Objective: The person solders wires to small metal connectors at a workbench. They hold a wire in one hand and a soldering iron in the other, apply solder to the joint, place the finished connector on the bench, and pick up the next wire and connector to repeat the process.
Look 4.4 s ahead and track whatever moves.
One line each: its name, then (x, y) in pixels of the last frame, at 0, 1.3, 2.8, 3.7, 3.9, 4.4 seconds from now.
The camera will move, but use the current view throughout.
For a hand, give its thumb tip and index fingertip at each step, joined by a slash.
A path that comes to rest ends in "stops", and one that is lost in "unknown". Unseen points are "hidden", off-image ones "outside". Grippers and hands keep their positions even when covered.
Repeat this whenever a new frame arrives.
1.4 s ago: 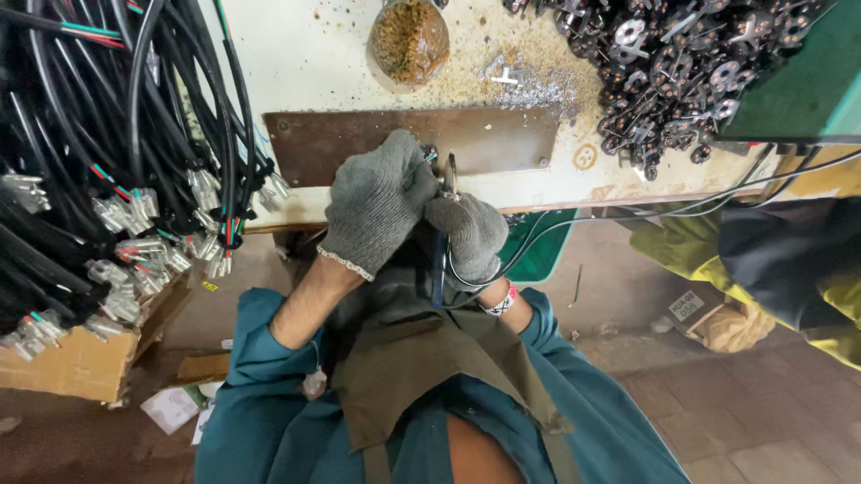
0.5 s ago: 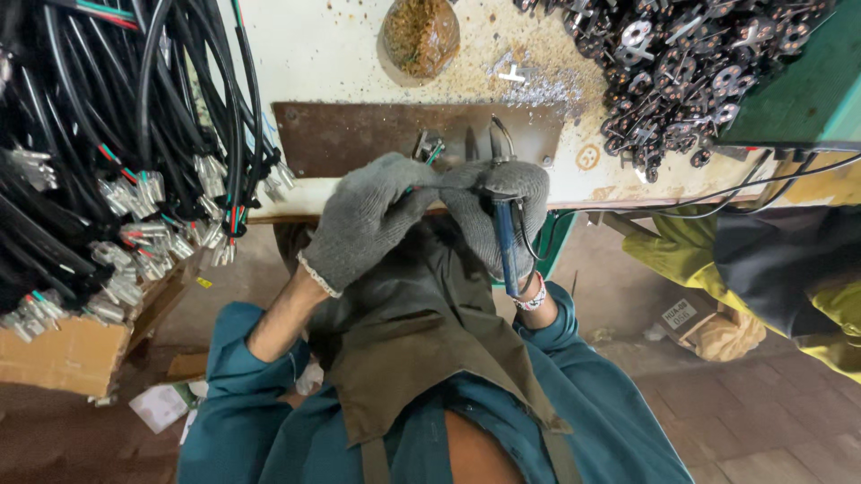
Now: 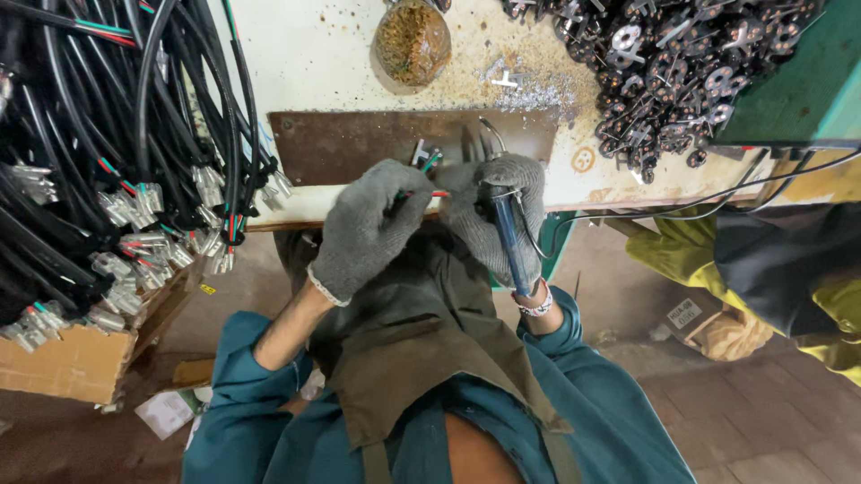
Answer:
blue-handled soldering iron: (504, 215) (527, 203) (478, 206) (493, 206) (495, 237) (476, 245)
black cable with red and green wires: (409, 192) (365, 106) (429, 170) stops
small round metal connector: (426, 156) (345, 52) (440, 165) (431, 166) stops
left hand: (423, 199)/(419, 192) (389, 103)/(377, 97) (422, 181)/(416, 165) stops
right hand: (459, 207)/(491, 187) (478, 171)/(495, 160) (430, 194)/(460, 172) (460, 211)/(477, 174) (467, 220)/(474, 197) (451, 234)/(452, 214)

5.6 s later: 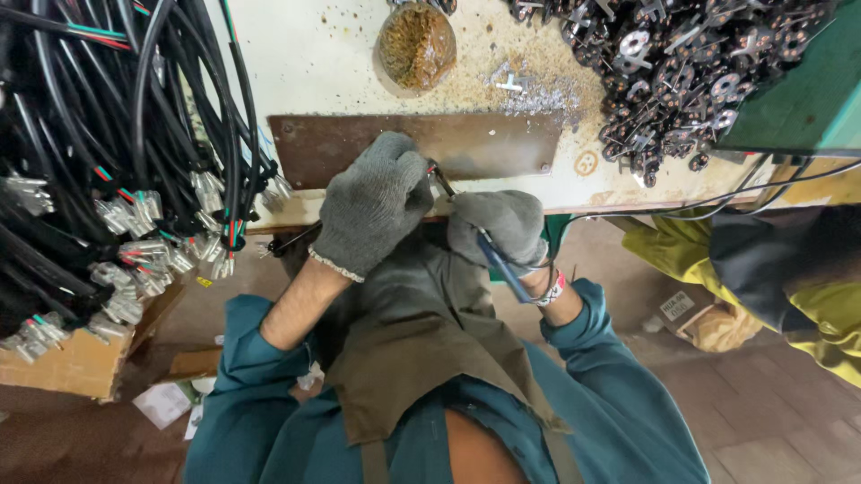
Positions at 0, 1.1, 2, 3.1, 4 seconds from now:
blue-handled soldering iron: (483, 242) (534, 213) (518, 191) (501, 205) (512, 198)
small round metal connector: hidden hidden hidden (453, 169) (457, 150)
right hand: (455, 221)/(461, 210) (479, 198)/(477, 195) (482, 156)/(509, 145) (471, 177)/(483, 169) (475, 169)/(488, 157)

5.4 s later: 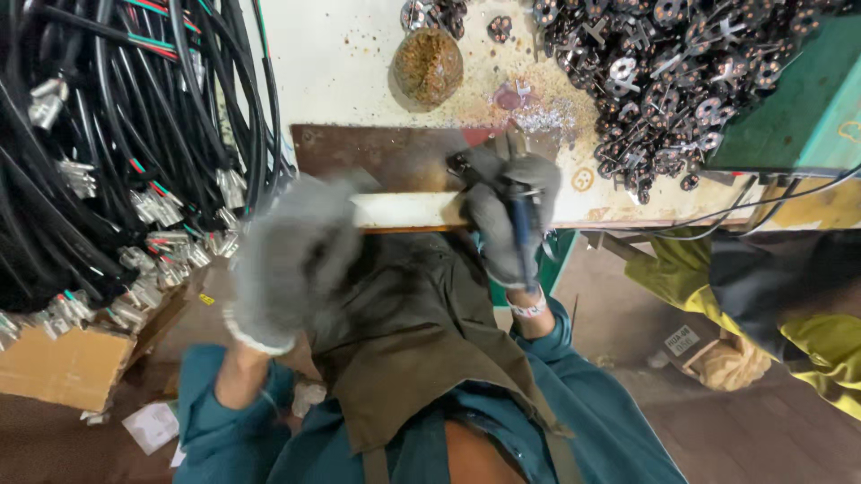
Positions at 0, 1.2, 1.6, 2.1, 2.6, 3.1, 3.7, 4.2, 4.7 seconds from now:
blue-handled soldering iron: (521, 208) (499, 235) (483, 246) (500, 234) (498, 233) (500, 245) (507, 242) (507, 245) (500, 254)
left hand: (340, 225)/(360, 202) (425, 235)/(423, 223) (426, 238)/(423, 225) (430, 241)/(426, 222) (424, 236)/(425, 223) (416, 224)/(417, 219) (428, 245)/(423, 228) (428, 241)/(423, 225) (428, 249)/(431, 224)
right hand: (487, 187)/(503, 182) (445, 223)/(480, 196) (448, 224)/(465, 211) (444, 230)/(488, 200) (440, 228)/(479, 200) (443, 235)/(471, 214) (448, 235)/(490, 213) (443, 242)/(484, 217) (443, 237)/(456, 232)

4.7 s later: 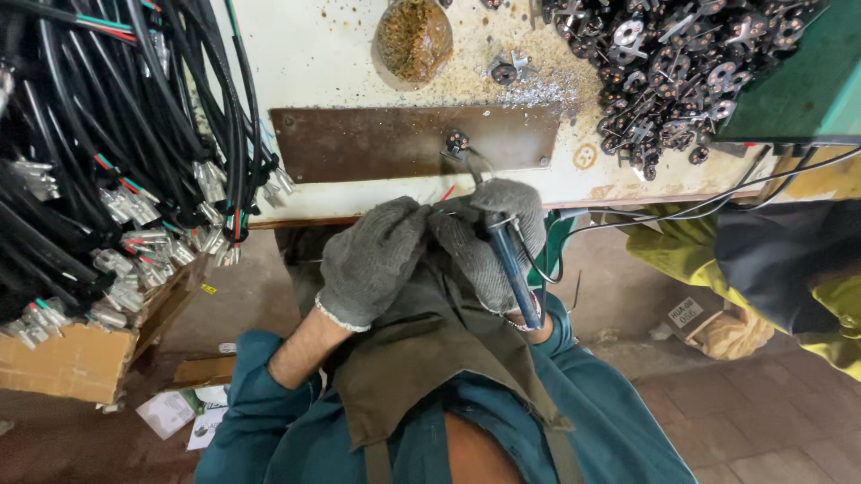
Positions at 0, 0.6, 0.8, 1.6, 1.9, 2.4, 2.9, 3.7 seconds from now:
blue-handled soldering iron: (499, 239) (497, 225) (493, 226) (507, 215) (530, 205) (495, 189) (478, 195) (485, 235)
black cable with red and green wires: (432, 208) (429, 222) (430, 222) (440, 206) (410, 154) (387, 90) (410, 159) (429, 158)
small round metal connector: (457, 140) (457, 140) (457, 140) (457, 140) (457, 140) (454, 150) (438, 152) (432, 148)
left hand: (423, 236)/(426, 210) (422, 236)/(423, 223) (426, 234)/(426, 223) (437, 215)/(437, 211) (412, 159)/(404, 157) (406, 88)/(389, 83) (406, 154)/(398, 151) (424, 168)/(416, 162)
right hand: (439, 223)/(452, 218) (441, 229)/(484, 193) (443, 228)/(482, 192) (454, 203)/(486, 187) (483, 174)/(520, 158) (441, 175)/(486, 161) (433, 172)/(471, 159) (458, 208)/(467, 198)

